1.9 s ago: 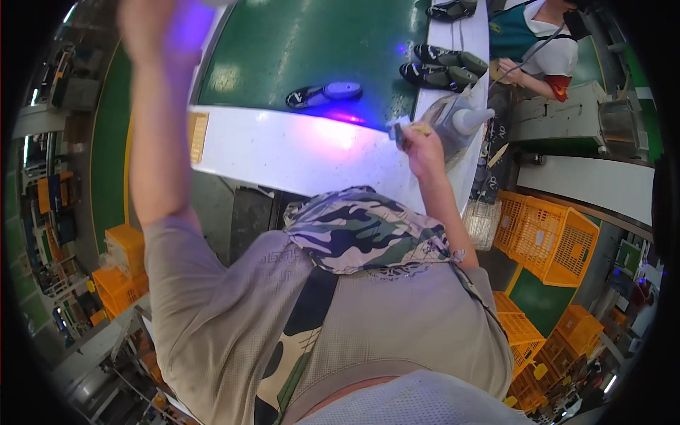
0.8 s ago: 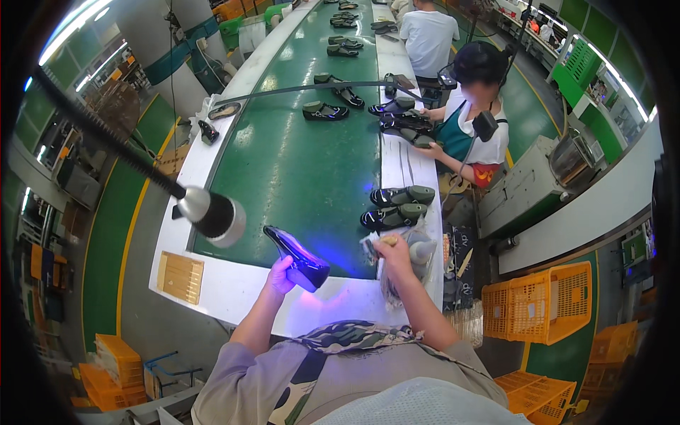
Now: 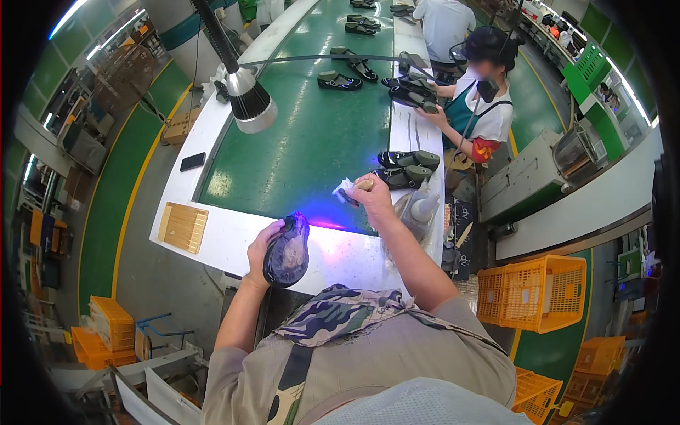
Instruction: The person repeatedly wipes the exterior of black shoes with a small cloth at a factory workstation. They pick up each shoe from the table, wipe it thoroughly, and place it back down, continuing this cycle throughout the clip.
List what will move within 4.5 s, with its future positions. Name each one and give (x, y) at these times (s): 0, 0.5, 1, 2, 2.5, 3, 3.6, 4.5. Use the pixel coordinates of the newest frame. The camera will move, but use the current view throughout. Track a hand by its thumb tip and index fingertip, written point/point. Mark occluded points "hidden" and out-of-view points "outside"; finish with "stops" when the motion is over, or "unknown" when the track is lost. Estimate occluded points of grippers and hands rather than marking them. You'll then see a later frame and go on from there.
small brush wrapped with white cloth: (350, 190) (351, 182) (303, 194) (290, 234) (275, 248) (285, 295) (286, 313) (276, 349)
glossy black shoe on green last: (287, 251) (296, 245) (295, 262) (290, 270) (290, 298) (282, 315) (269, 343) (281, 414)
left hand: (294, 248)/(280, 227) (287, 235)/(284, 221) (292, 253)/(284, 238) (294, 290)/(280, 262) (302, 311)/(285, 284) (280, 318)/(276, 303) (255, 349)/(256, 338) (276, 415)/(277, 413)
right hand: (349, 190)/(356, 185) (351, 185)/(360, 179) (306, 194)/(311, 188) (293, 234)/(298, 223) (281, 250)/(284, 239) (289, 296)/(289, 285) (289, 313)/(290, 303) (274, 347)/(273, 343)

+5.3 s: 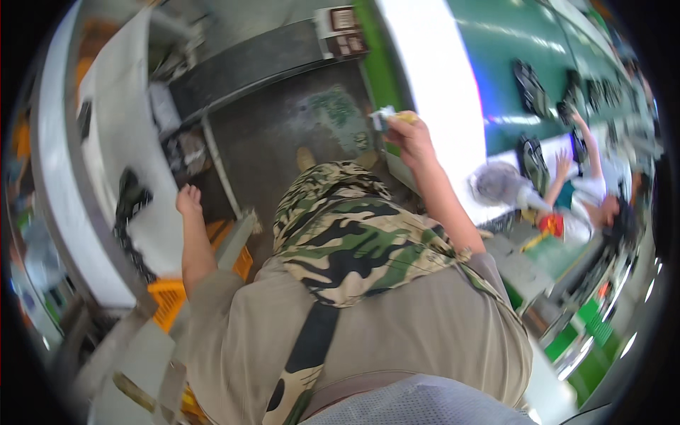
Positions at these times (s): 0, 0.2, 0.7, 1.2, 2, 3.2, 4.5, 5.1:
small brush wrapped with white cloth: (386, 118) (418, 121) (491, 158) (498, 181) (492, 161) (525, 168) (560, 119) (573, 131)
glossy black shoe on green last: (526, 89) (526, 89) (526, 89) (526, 89) (519, 87) (570, 98) (564, 129) (546, 120)
left hand: (186, 186)/(183, 186) (257, 136)/(256, 132) (458, 96)/(451, 99) (497, 120)/(484, 122) (529, 90)/(506, 88) (543, 105)/(552, 89) (542, 110)/(564, 108) (511, 112)/(534, 104)
right hand: (389, 118)/(395, 118) (424, 121)/(425, 124) (494, 158)/(494, 161) (503, 181)/(501, 185) (493, 161)/(492, 166) (529, 170)/(528, 175) (562, 122)/(563, 126) (574, 135)/(576, 137)

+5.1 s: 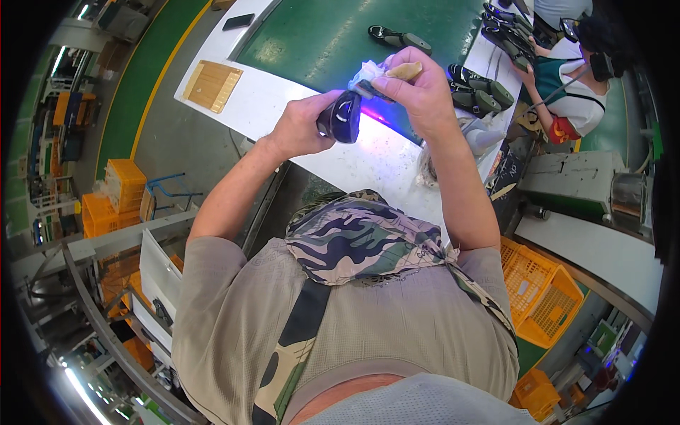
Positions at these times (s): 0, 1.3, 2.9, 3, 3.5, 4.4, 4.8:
small brush wrapped with white cloth: (374, 78) (287, 185) (267, 198) (268, 197) (275, 180) (406, 149) (440, 172)
glossy black shoe on green last: (340, 117) (254, 193) (226, 332) (228, 343) (216, 331) stops
glossy black shoe on green last: (399, 40) (399, 40) (399, 40) (399, 40) (399, 40) (399, 40) (390, 61)
left hand: (337, 133)/(344, 98) (257, 197)/(261, 175) (226, 325)/(230, 326) (236, 340)/(242, 342) (256, 271)/(251, 272) (335, 101)/(340, 110) (395, 50)/(383, 63)
right hand: (377, 81)/(389, 72) (294, 185)/(297, 172) (265, 197)/(266, 191) (266, 196)/(267, 191) (272, 175)/(277, 174) (409, 149)/(417, 149) (444, 172)/(449, 177)

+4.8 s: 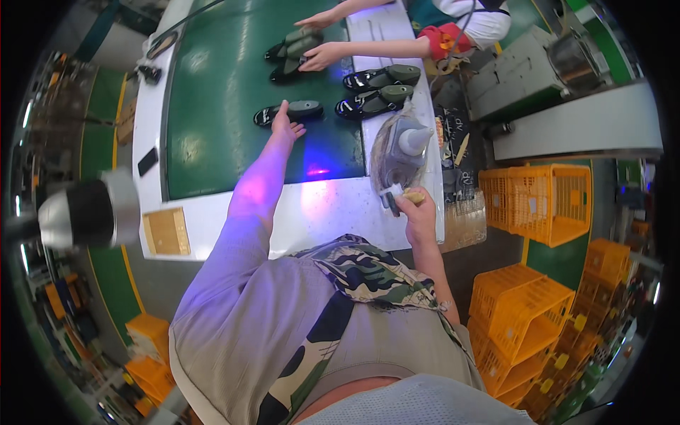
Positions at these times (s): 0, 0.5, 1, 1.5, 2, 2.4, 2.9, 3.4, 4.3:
small brush wrapped with white cloth: (394, 199) (381, 186) (303, 153) (285, 215) (257, 264) (246, 318) (269, 355) (265, 353) (274, 329)
glossy black shoe on green last: (289, 113) (279, 118) (269, 231) (295, 280) (286, 300) (270, 351) (268, 380) (274, 390) (331, 404)
left hand: (285, 101)/(285, 117) (277, 122)/(285, 115) (280, 211)/(261, 190) (286, 249)/(269, 236) (304, 297)/(278, 276) (285, 335)/(271, 315) (269, 363)/(266, 355) (276, 378)/(270, 369) (337, 404)/(341, 402)
right hand: (397, 197)/(405, 197) (386, 185)/(395, 183) (304, 154)/(313, 145) (288, 213)/(287, 199) (263, 266)/(260, 251) (250, 317)/(245, 309) (272, 352)/(264, 349) (267, 352)/(262, 347) (271, 329)/(268, 325)

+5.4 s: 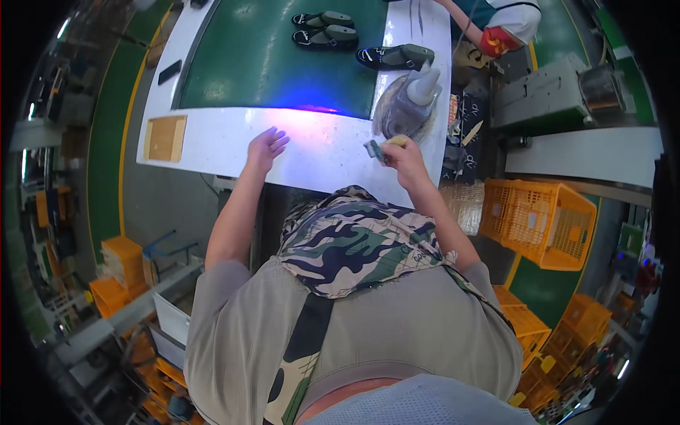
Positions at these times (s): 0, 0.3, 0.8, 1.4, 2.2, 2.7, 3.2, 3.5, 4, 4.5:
small brush wrapped with white cloth: (378, 150) (406, 153) (401, 138) (397, 135) (389, 113) (327, 90) (289, 116) (252, 127) (209, 198) (215, 261)
glossy black shoe on green last: (325, 38) (325, 38) (325, 45) (314, 60) (290, 107) (288, 152) (278, 159) (264, 176) (236, 237) (216, 277)
left hand: (273, 129)/(277, 129) (315, 58)/(311, 73) (337, 30)/(331, 44) (315, 71)/(320, 68) (310, 118)/(310, 89) (293, 133)/(288, 111) (281, 164)/(271, 135) (276, 203)/(264, 176) (252, 250)/(243, 226) (222, 282)/(222, 262)
right hand: (383, 145)/(388, 146) (409, 150)/(414, 151) (404, 143)/(407, 139) (401, 142)/(402, 135) (393, 114)/(398, 113) (328, 92)/(337, 85) (292, 117)/(298, 105) (255, 129)/(259, 115) (215, 197)/(214, 186) (219, 261)/(215, 252)

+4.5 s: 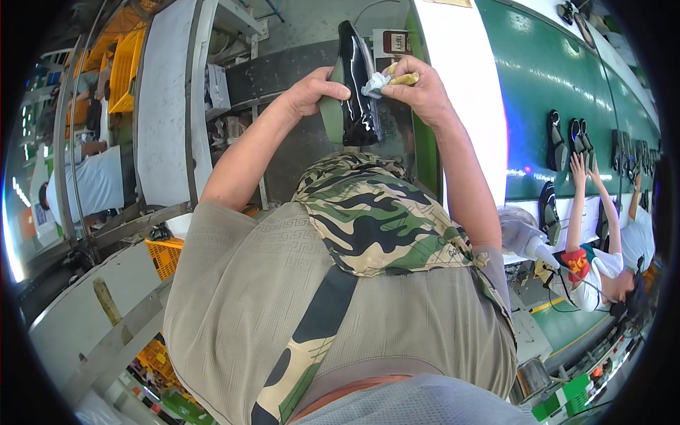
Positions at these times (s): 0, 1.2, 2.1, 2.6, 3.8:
small brush wrapped with white cloth: (380, 83) (331, 82) (368, 71) (417, 79) (528, 228)
glossy black shoe on green last: (355, 85) (282, 94) hidden hidden hidden
glossy black shoe on green last: (556, 140) (556, 140) (556, 140) (556, 140) (534, 139)
left hand: (346, 93)/(361, 83) (277, 96)/(280, 85) (192, 213)/(194, 216) (295, 151)/(291, 150) (546, 142)/(529, 138)
right hand: (384, 89)/(395, 83) (333, 81)/(341, 77) (369, 67)/(373, 68) (421, 76)/(419, 78) (530, 229)/(527, 233)

